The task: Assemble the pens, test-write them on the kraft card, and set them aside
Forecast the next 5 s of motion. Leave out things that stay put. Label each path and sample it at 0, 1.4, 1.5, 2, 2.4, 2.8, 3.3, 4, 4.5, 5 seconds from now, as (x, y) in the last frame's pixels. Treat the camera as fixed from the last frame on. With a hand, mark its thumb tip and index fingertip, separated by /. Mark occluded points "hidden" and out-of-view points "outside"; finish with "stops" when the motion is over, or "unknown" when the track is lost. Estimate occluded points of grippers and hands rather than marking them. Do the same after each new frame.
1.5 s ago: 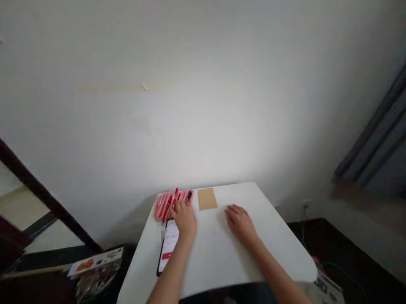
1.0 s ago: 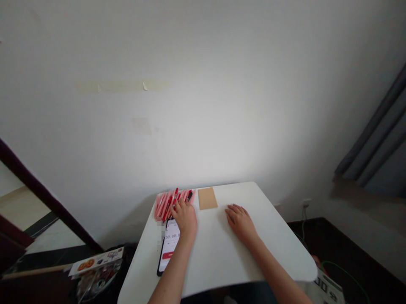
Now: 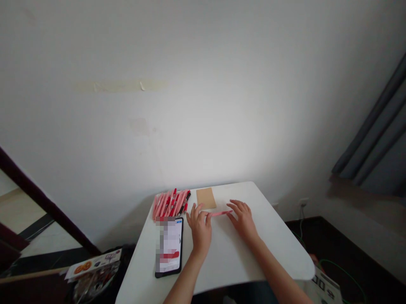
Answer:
right hand: (230, 212)/(227, 205) (227, 215)/(225, 216) (227, 215)/(225, 216) (227, 216)/(225, 215) (227, 216)/(224, 214) (227, 214)/(225, 214) (226, 218)/(223, 217) (227, 217)/(224, 214) stops

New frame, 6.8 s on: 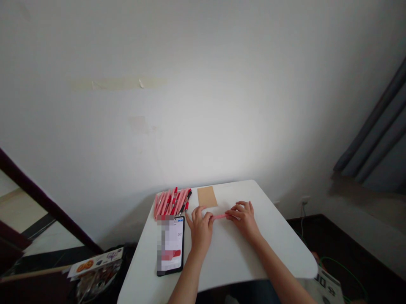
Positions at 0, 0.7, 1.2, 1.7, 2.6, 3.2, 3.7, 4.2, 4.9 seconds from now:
pink pen barrel: (218, 217) (218, 216) (218, 216) (218, 216) (218, 216) (216, 215) (214, 214) (212, 212) (203, 212)
pink pen cap with red clip: (228, 216) (228, 215) (228, 214) (229, 215) (229, 215) (230, 213) (233, 210) stops
thin white pen refill: hidden hidden hidden hidden hidden hidden (223, 211) (222, 207) (205, 204)
left hand: (212, 218)/(213, 219) (214, 218)/(214, 217) (214, 220)/(214, 213) (212, 217)/(214, 218) (212, 217)/(213, 218) (210, 216)/(211, 217) (208, 216)/(209, 216) (206, 215)/(207, 215) (201, 215)/(198, 217)
right hand: (228, 216)/(225, 213) (228, 215)/(225, 212) (228, 216)/(225, 212) (228, 215)/(225, 212) (228, 215)/(225, 211) (230, 213)/(226, 211) (232, 210)/(229, 208) stops

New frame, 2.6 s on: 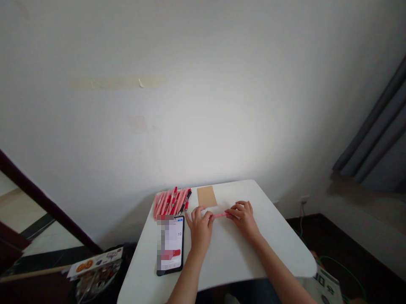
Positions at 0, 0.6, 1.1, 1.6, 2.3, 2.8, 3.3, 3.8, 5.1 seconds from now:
pink pen barrel: (218, 215) (216, 214) (214, 213) (212, 212) (203, 212) stops
pink pen cap with red clip: (228, 215) (230, 213) (232, 210) (234, 208) (233, 207) (233, 208) (233, 208) (231, 209) (222, 220)
small pink pen tip cone: hidden hidden (227, 210) (229, 207) (228, 207) (228, 207) (228, 207) (226, 208) (217, 221)
thin white pen refill: hidden hidden (222, 211) (221, 207) (205, 203) stops
left hand: (212, 217)/(213, 217) (209, 216)/(211, 217) (208, 215)/(209, 216) (205, 215)/(207, 215) (200, 215)/(198, 216) (204, 217)/(200, 217) (203, 218)/(199, 216) (209, 218)/(211, 214) (215, 221)/(216, 219)
right hand: (228, 214)/(224, 211) (229, 213)/(226, 211) (231, 210)/(228, 207) (233, 208)/(232, 206) (233, 208)/(231, 206) (233, 209)/(231, 207) (232, 209)/(230, 207) (230, 211)/(228, 209) (225, 219)/(219, 216)

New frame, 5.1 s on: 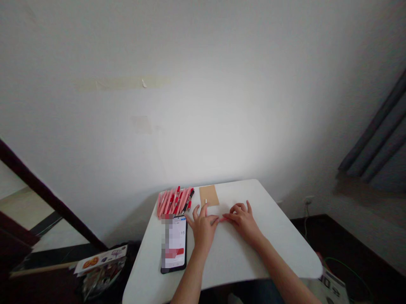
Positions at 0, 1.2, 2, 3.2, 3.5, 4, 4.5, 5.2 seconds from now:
pink pen cap with red clip: (225, 219) (225, 217) (228, 217) (230, 210) (230, 210) (229, 213) stops
right hand: (228, 219)/(222, 215) (231, 216)/(224, 212) (232, 215)/(228, 210) (235, 210)/(233, 208) (235, 210)/(233, 208) (234, 211)/(231, 210) stops

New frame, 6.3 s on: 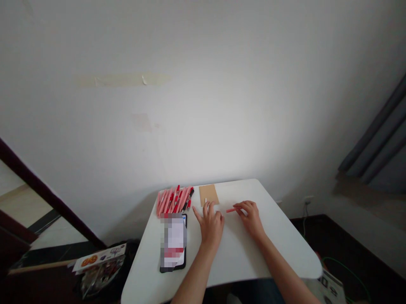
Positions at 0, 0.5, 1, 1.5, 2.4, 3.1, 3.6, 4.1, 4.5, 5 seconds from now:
pink pen barrel: hidden hidden hidden (207, 213) (207, 213) (206, 213) (210, 209) (216, 215) (216, 215) (213, 212)
thin white pen refill: (206, 200) (206, 200) (206, 200) (206, 200) (206, 200) (206, 202) (216, 200) (226, 212) stops
left hand: (221, 217)/(221, 218) (220, 216)/(220, 218) (220, 218)/(220, 217) (208, 216)/(207, 209) (207, 218)/(205, 211) (204, 217)/(202, 216) (206, 216)/(208, 213) (210, 217)/(213, 214) (210, 217)/(213, 214) (208, 215)/(210, 211)

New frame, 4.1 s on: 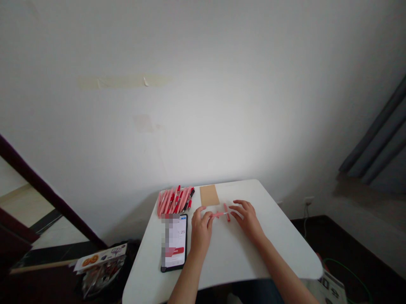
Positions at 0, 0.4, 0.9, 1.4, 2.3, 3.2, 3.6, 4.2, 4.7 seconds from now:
pink pen barrel: (216, 215) (216, 215) (213, 213) (210, 211) (209, 209) (204, 212) stops
left hand: (210, 217)/(212, 215) (210, 217)/(213, 215) (208, 216)/(210, 212) (205, 215)/(207, 211) (203, 213)/(204, 210) (201, 215)/(200, 214) stops

